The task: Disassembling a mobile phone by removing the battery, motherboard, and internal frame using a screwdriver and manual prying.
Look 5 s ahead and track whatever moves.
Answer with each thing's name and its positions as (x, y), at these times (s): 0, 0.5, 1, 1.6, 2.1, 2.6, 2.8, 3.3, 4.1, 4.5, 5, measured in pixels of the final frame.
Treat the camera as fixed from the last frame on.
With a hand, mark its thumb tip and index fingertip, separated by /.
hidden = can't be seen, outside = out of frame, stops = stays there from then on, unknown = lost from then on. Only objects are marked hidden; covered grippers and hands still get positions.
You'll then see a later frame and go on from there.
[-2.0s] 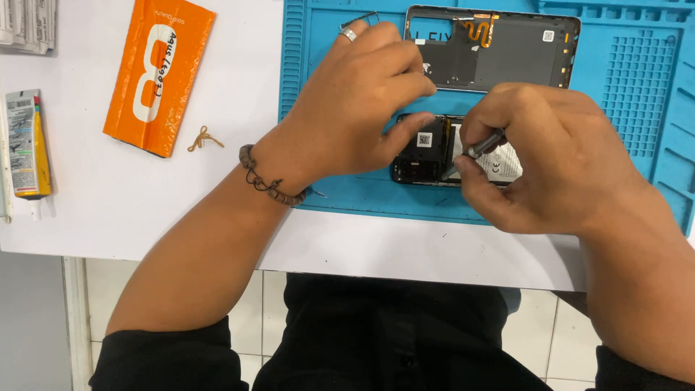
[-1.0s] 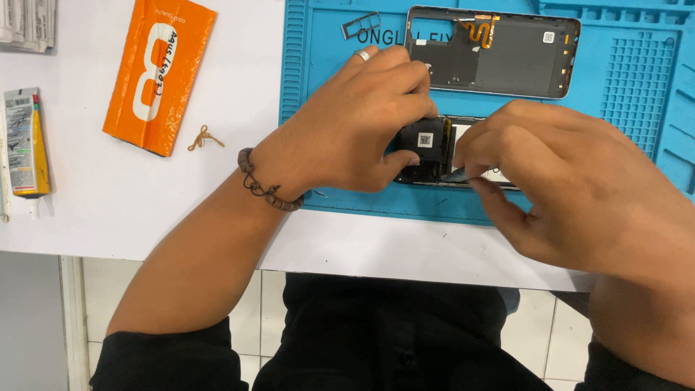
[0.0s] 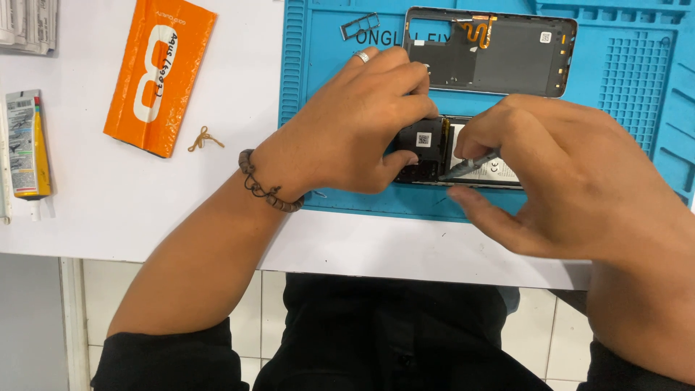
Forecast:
silver precision screwdriver: (479, 162) (490, 150) (484, 150) (507, 133) (540, 112) (445, 165) (441, 162) (435, 167) (424, 175) (423, 177) (464, 152)
left hand: (410, 163)/(421, 128) (415, 163)/(433, 131) (418, 157)/(438, 129) (425, 171)/(453, 144) (428, 67)/(425, 76) (421, 152)/(422, 110) (413, 159)/(410, 125) (412, 156)/(409, 127) stops
right hand: (463, 188)/(478, 153) (484, 161)/(509, 126) (474, 164)/(491, 137) (493, 139)/(533, 110) (513, 111)/(590, 88) (430, 167)/(458, 151) (427, 165)/(453, 147) (411, 173)/(417, 183) (393, 186)/(438, 165) (393, 183)/(441, 169) (411, 171)/(434, 171)

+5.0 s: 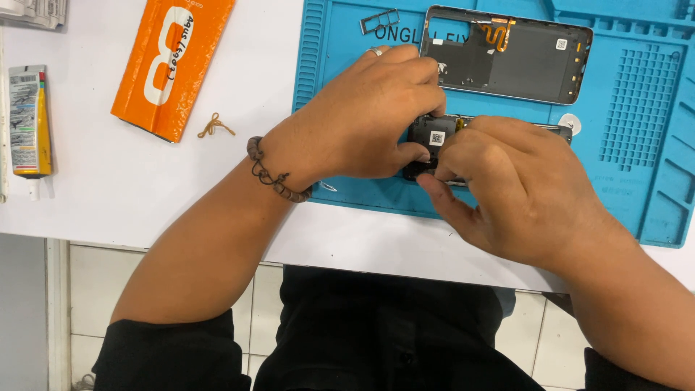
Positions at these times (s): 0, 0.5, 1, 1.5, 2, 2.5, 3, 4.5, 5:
silver precision screwdriver: (483, 151) (527, 126) (589, 83) (470, 130) (452, 143) (451, 135) (451, 139) (538, 89) (659, 62)
left hand: (424, 159)/(422, 129) (417, 124)/(443, 117) (442, 64)/(442, 68) (432, 67)/(422, 52) (422, 138)/(414, 117) (423, 134)/(415, 119) (422, 138)/(410, 117) (446, 112)/(436, 116) (431, 58)/(443, 48)
right hand: (428, 167)/(453, 168) (505, 134)/(571, 108) (559, 85)/(643, 72) (458, 138)/(495, 107) (435, 141)/(465, 120) (426, 162)/(466, 115) (412, 158)/(469, 119) (513, 90)/(591, 67) (648, 65)/(662, 47)

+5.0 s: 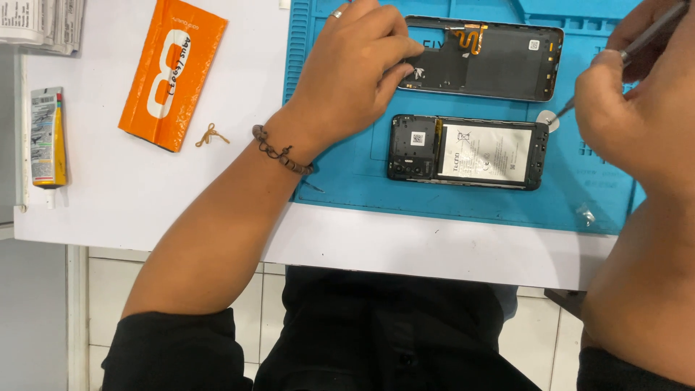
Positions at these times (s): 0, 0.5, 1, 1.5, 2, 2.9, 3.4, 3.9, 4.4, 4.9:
opened black phone with white battery: (468, 151) (468, 151) (460, 152) (459, 153) (457, 154) (465, 155) (466, 157) (474, 153) (477, 153) (482, 154)
silver precision screwdriver: (624, 56) (617, 100) (580, 84) (580, 84) (580, 84) (580, 84) (580, 84) (580, 84) (611, 109) (540, 111)
left hand: (407, 64)/(417, 53) (407, 194)/(421, 118) (409, 191)/(403, 127) (411, 193)/(405, 129) (411, 194)/(406, 131) (412, 189)/(406, 120) (409, 188)/(406, 119) (413, 187)/(418, 118) (415, 190)/(419, 118) (422, 193)/(422, 119)
right hand: (613, 59)/(624, 42) (606, 92)/(625, 36) (510, 81)/(491, 61) (519, 67)/(486, 56) (519, 59)/(489, 56) (470, 140)/(471, 107) (474, 142)/(472, 126) (504, 128)/(503, 101) (606, 108)/(622, 80) (524, 122)/(552, 87)

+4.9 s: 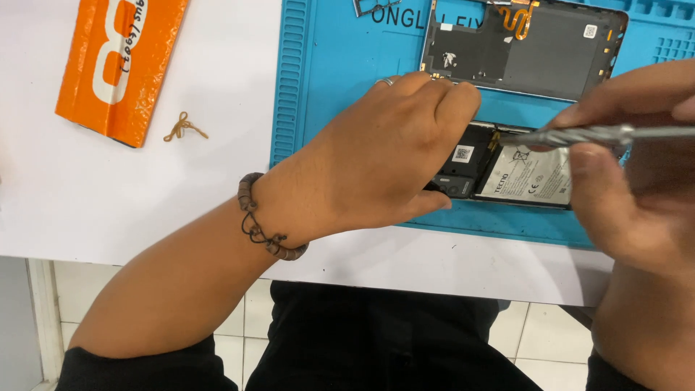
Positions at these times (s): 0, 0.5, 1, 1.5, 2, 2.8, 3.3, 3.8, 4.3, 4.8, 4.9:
silver precision screwdriver: (619, 136) (587, 114) (523, 152) (536, 135) (536, 137) (556, 134) (574, 120) (656, 93) (645, 153) (618, 173) (618, 172)
left hand: (443, 207)/(457, 126) (446, 207)/(453, 130) (446, 205)/(446, 138) (448, 207)/(447, 140) (448, 212)/(448, 137) (450, 210)/(450, 139) (449, 206)/(456, 124) (443, 208)/(434, 138) (447, 208)/(431, 143) (447, 207)/(436, 151) (446, 208)/(434, 153)
right hand: (586, 141)/(636, 104) (547, 124)/(568, 95) (474, 157)/(541, 162) (466, 156)/(556, 131) (514, 139)/(555, 139) (523, 149)/(570, 135) (520, 124)/(616, 96) (666, 75)/(601, 106) (591, 109)/(566, 83) (609, 111)/(594, 97) (610, 111)/(598, 99)

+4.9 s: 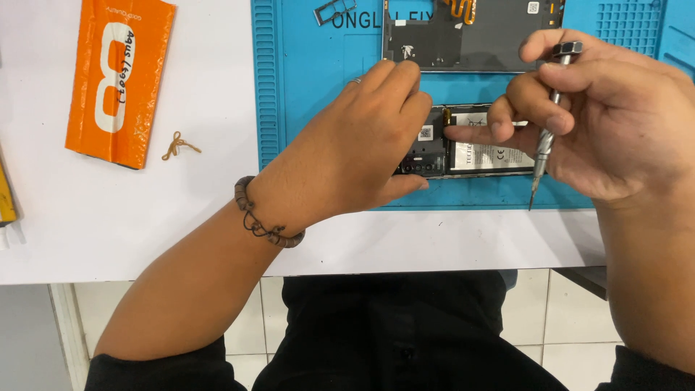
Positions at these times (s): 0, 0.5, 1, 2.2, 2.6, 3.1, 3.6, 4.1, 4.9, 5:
opened black phone with white battery: (471, 141) (471, 141) (483, 133) (486, 100) (473, 107) (469, 110) (476, 102) (471, 105) (469, 112) (468, 112)
silver precision screwdriver: (549, 123) (571, 128) (630, 128) (634, 122) stops
left hand: (425, 188)/(402, 136) (420, 192)/(421, 123) (435, 173)/(456, 90) (423, 98)/(439, 15) (418, 116)/(440, 26) (422, 128)/(443, 33) (433, 113)/(457, 22) (417, 108)/(438, 25) (409, 122)/(442, 32) (410, 124)/(442, 32)
right hand: (547, 74)/(529, 63) (574, 78)/(558, 66) (602, 112)/(633, 87) (461, 120)/(521, 52) (444, 134)/(506, 59) (442, 135)/(500, 61) (455, 113)/(508, 55) (449, 118)/(503, 58) (434, 129)/(495, 64) (436, 131)/(495, 64)

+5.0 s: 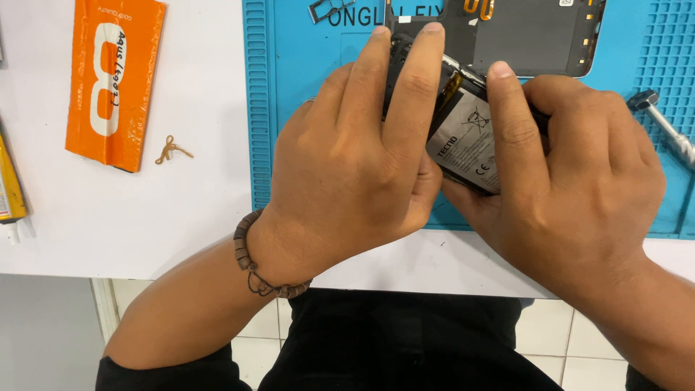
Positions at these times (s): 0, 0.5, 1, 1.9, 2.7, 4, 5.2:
opened black phone with white battery: (470, 126) (471, 122) (479, 116) (460, 140) (456, 150) stops
silver precision screwdriver: (675, 138) (675, 138) (675, 138) (675, 138) (693, 120) (485, 74) (468, 85)
left hand: (402, 138)/(434, 37) (403, 129)/(434, 25) (420, 113)/(432, 14) (409, 110)/(400, 20) (396, 114)/(384, 52) (404, 118)/(386, 62) (403, 117)/(390, 65)
right hand: (432, 146)/(504, 72) (436, 145)/(503, 70) (445, 134)/(517, 63) (420, 191)/(478, 88) (675, 95)/(668, 83) (528, 36)/(516, 26) (486, 90)/(486, 69)

